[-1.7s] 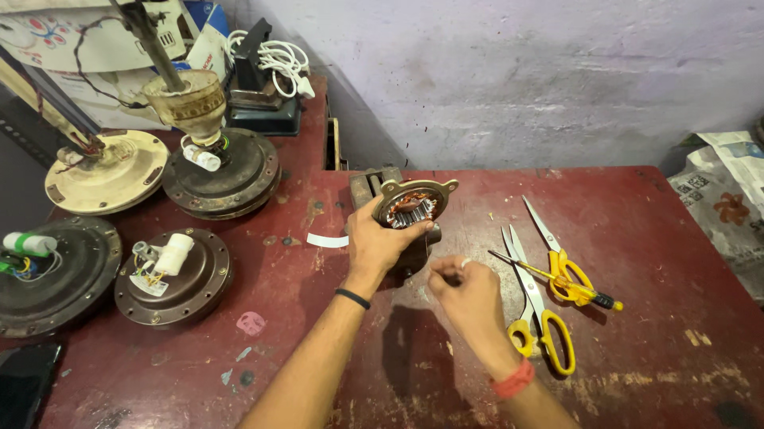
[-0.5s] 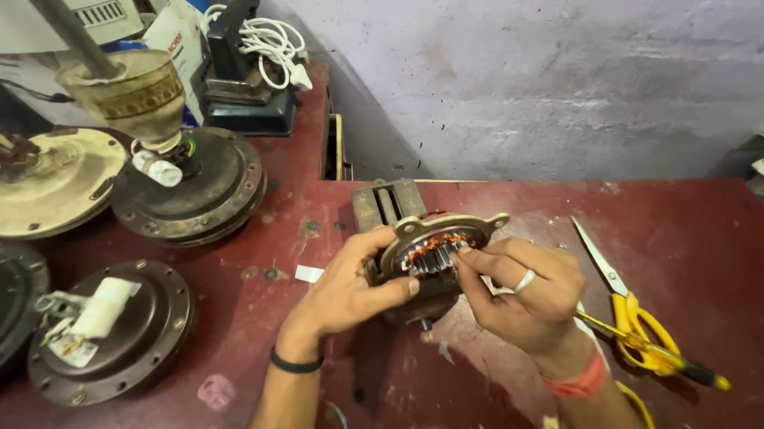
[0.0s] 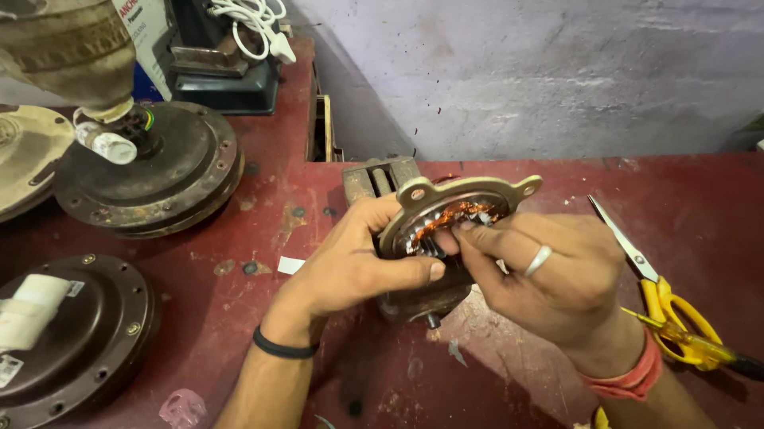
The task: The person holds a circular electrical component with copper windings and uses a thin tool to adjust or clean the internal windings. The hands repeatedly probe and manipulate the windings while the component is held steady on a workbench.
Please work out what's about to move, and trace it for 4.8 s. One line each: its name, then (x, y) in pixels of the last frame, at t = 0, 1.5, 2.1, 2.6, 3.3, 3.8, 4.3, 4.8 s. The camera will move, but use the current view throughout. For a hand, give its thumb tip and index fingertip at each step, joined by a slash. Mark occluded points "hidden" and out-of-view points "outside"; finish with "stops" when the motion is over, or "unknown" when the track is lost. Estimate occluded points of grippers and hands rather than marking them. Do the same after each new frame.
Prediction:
thin copper winding wire: (455, 228) (466, 307) (469, 305) (479, 283) (492, 283) (477, 275) (493, 316) (509, 360)
left hand: (434, 272)/(445, 248) (419, 278)/(454, 242) (443, 287)/(453, 227) (454, 275)/(455, 226) (451, 270)/(456, 226) (449, 273)/(451, 229) (449, 276)/(452, 222) (460, 270)/(451, 210)
right hand: (463, 231)/(476, 234) (466, 293)/(468, 281) (474, 292)/(480, 273) (489, 276)/(499, 271) (519, 288)/(535, 306) (500, 281)/(532, 259) (470, 266)/(475, 198) (470, 265)/(484, 192)

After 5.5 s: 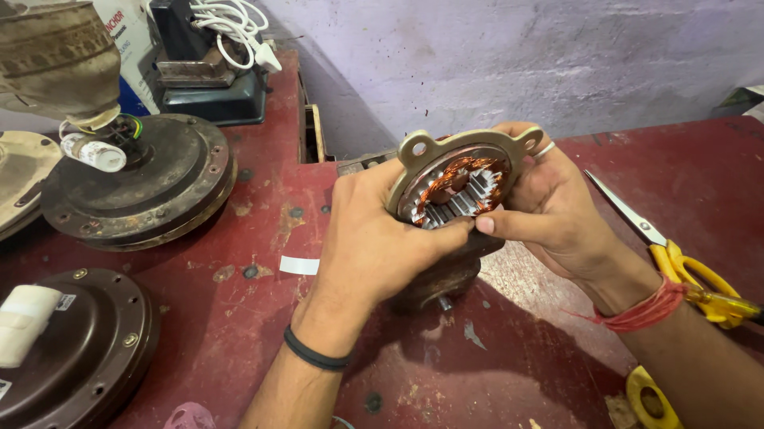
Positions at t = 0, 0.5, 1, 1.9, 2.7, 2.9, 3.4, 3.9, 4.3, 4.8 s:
thin copper winding wire: (531, 304) (515, 270) (501, 239) hidden hidden hidden (526, 316) (543, 301) (530, 283) (507, 228)
left hand: (464, 222)/(452, 175) (468, 228)/(452, 183) (464, 225)/(456, 177) (469, 228)/(458, 170) (458, 247)/(439, 156) (341, 126)/(332, 99) (453, 310)/(490, 252) (465, 325)/(494, 248) (470, 327)/(494, 243) (466, 303)/(451, 269)
right hand: (480, 225)/(488, 139) (478, 225)/(495, 153) (510, 256)/(517, 234) (519, 282)/(536, 270) (538, 315)/(541, 314) (517, 318)/(539, 311) (556, 320)/(566, 314) (566, 305)/(567, 297) (550, 285)/(555, 274) (510, 219)/(516, 202)

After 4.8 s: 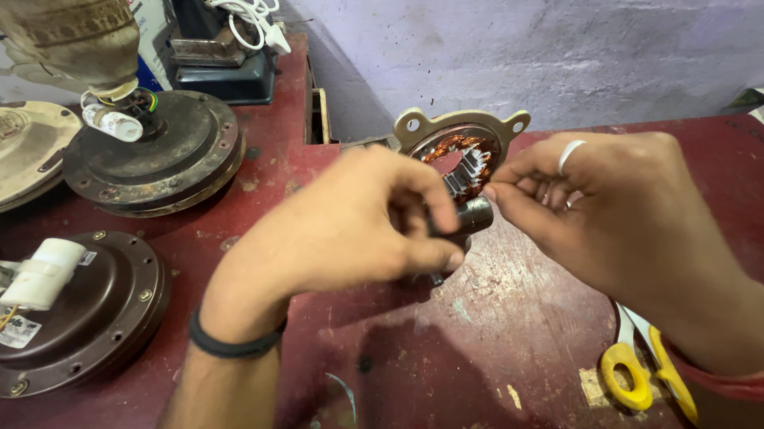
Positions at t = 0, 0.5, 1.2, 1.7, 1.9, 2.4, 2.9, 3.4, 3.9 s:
thin copper winding wire: (486, 187) (466, 170) (469, 175) (471, 180) (472, 205) (455, 209) (448, 211) (454, 206) (454, 203)
left hand: (452, 263)/(441, 235) (456, 206)/(422, 141) (468, 190)/(461, 136) (467, 187)/(467, 135) (463, 185)/(457, 144) (454, 162)/(446, 140) (446, 161)/(444, 135) (445, 157)/(437, 130) (443, 194)/(446, 155)
right hand: (497, 191)/(504, 176) (474, 170)/(485, 163) (478, 176)/(485, 167) (480, 186)/(478, 176) (486, 210)/(490, 199) (465, 220)/(468, 199) (455, 220)/(466, 203) (466, 210)/(471, 194) (467, 205)/(471, 194)

